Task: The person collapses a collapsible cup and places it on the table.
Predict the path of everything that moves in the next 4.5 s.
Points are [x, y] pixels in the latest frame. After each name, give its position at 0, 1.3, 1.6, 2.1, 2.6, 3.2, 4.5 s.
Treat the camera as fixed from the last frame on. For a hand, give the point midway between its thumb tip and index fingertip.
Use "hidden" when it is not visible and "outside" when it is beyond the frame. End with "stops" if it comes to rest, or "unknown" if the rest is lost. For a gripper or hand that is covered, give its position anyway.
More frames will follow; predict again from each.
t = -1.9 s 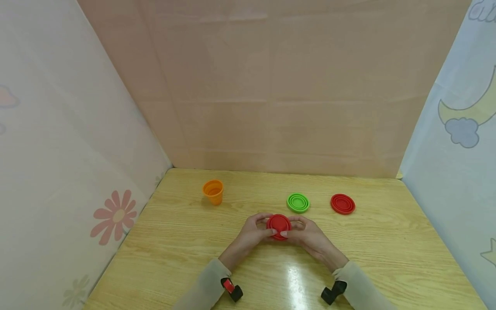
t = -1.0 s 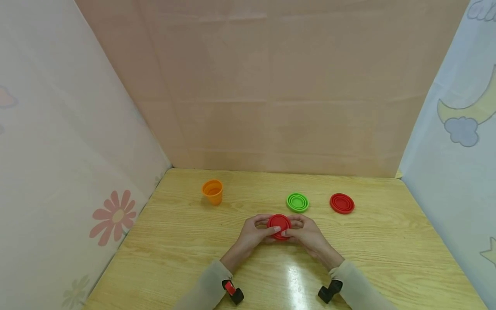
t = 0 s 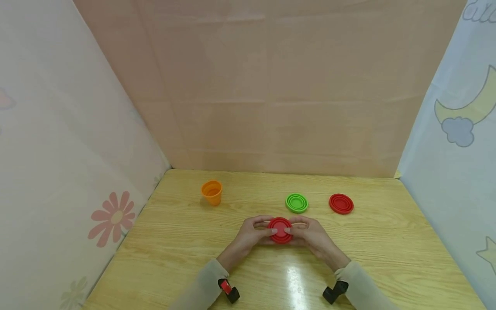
left hand: [281, 228] [274, 231] [275, 231] [276, 231] [276, 231] [274, 231] [270, 230]

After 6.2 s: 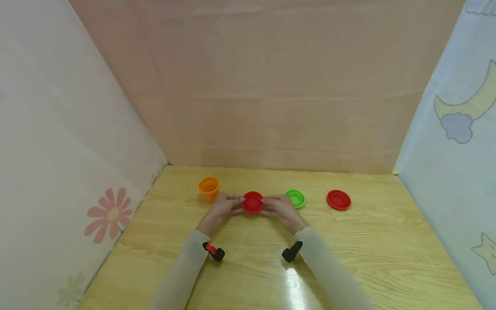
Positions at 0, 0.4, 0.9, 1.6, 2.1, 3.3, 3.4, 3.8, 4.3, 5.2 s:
left hand: [247, 201] [244, 198] [244, 197] [243, 200] [243, 200] [205, 192] [203, 189] [201, 186] [205, 188] [211, 187]
right hand: [265, 202] [261, 196] [260, 195] [261, 198] [261, 198] [239, 190] [236, 190] [225, 189] [216, 189] [213, 188]

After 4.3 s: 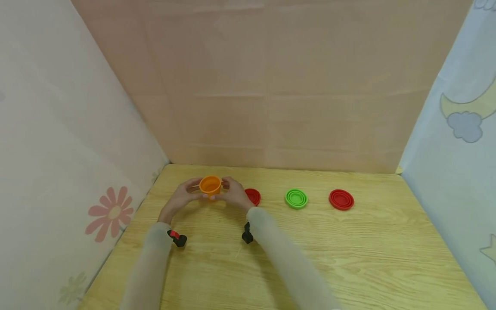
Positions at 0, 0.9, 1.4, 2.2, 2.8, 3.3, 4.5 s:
orange collapsible cup: [211, 187] [212, 184] [231, 189] [261, 206] [276, 221] [278, 226] [277, 234]
left hand: [207, 187] [212, 186] [230, 190] [261, 208] [276, 223] [279, 228] [275, 225]
right hand: [218, 188] [215, 187] [234, 192] [267, 211] [283, 226] [285, 232] [284, 233]

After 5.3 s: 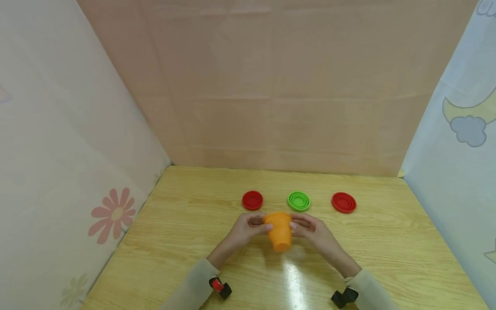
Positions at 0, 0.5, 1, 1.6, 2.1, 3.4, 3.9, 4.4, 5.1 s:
right hand: [294, 222] [293, 222] [292, 225] [293, 228] [291, 228] [292, 236] [292, 240] [291, 235] [291, 232]

